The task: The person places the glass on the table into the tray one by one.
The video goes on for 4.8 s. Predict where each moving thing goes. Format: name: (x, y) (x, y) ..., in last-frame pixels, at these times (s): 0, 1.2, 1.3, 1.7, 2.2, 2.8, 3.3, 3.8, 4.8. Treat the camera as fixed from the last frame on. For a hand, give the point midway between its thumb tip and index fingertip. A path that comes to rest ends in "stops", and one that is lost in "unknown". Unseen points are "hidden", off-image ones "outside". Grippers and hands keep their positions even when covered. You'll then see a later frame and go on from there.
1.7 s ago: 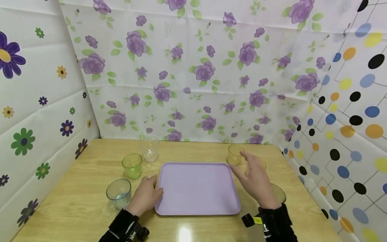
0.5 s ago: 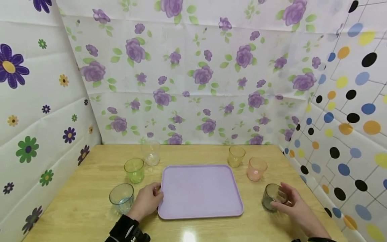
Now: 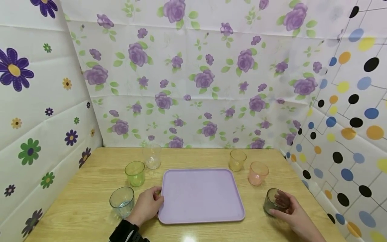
dark gray glass: (276, 202) (277, 196) (276, 194) (273, 186) (268, 179) (259, 174) (253, 172) (246, 171) (233, 170)
right hand: (270, 196) (268, 190) (268, 188) (265, 180) (259, 173) (252, 169) (246, 168) (238, 168) (226, 167)

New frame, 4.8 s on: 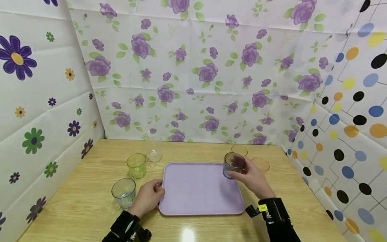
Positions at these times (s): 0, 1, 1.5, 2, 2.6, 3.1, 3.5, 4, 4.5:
dark gray glass: (234, 165) (222, 163) (215, 163) (208, 163) (200, 163) (193, 164) (187, 166) (181, 166) (178, 166)
right hand: (227, 162) (216, 160) (209, 160) (202, 160) (195, 160) (188, 161) (183, 162) (178, 162) (175, 163)

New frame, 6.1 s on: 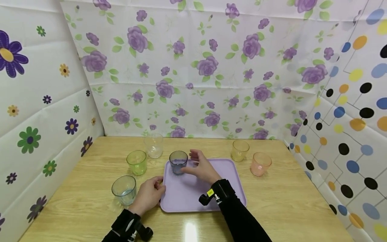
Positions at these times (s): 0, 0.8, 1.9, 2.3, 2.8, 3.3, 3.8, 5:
right hand: (184, 158) (194, 159) (206, 159) (212, 158) (221, 154) (228, 152) (236, 150) (254, 147)

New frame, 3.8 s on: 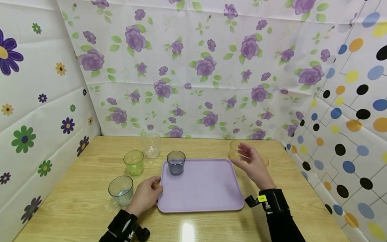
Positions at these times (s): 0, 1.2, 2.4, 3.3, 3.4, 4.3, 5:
right hand: (233, 151) (252, 147) (262, 153) (255, 159) stops

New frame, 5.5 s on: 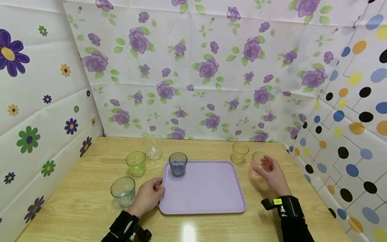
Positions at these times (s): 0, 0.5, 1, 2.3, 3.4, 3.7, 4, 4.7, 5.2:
pink glass: (261, 164) (258, 162) (256, 160) (245, 154) (234, 152) (232, 151) (230, 152) (224, 151) (220, 152)
right hand: (256, 159) (254, 156) (251, 154) (241, 149) (229, 148) (227, 148) (225, 148) (219, 149) (215, 149)

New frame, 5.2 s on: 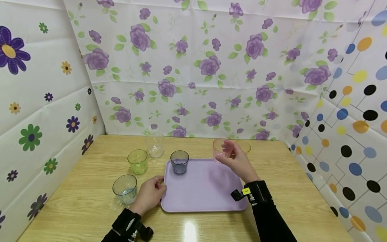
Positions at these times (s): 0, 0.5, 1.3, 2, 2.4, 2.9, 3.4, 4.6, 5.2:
pink glass: (222, 151) (219, 151) (211, 152) (207, 153) (206, 155) (205, 157) (205, 160) stops
right hand: (217, 148) (214, 149) (206, 150) (203, 150) (202, 152) (201, 154) (201, 156) stops

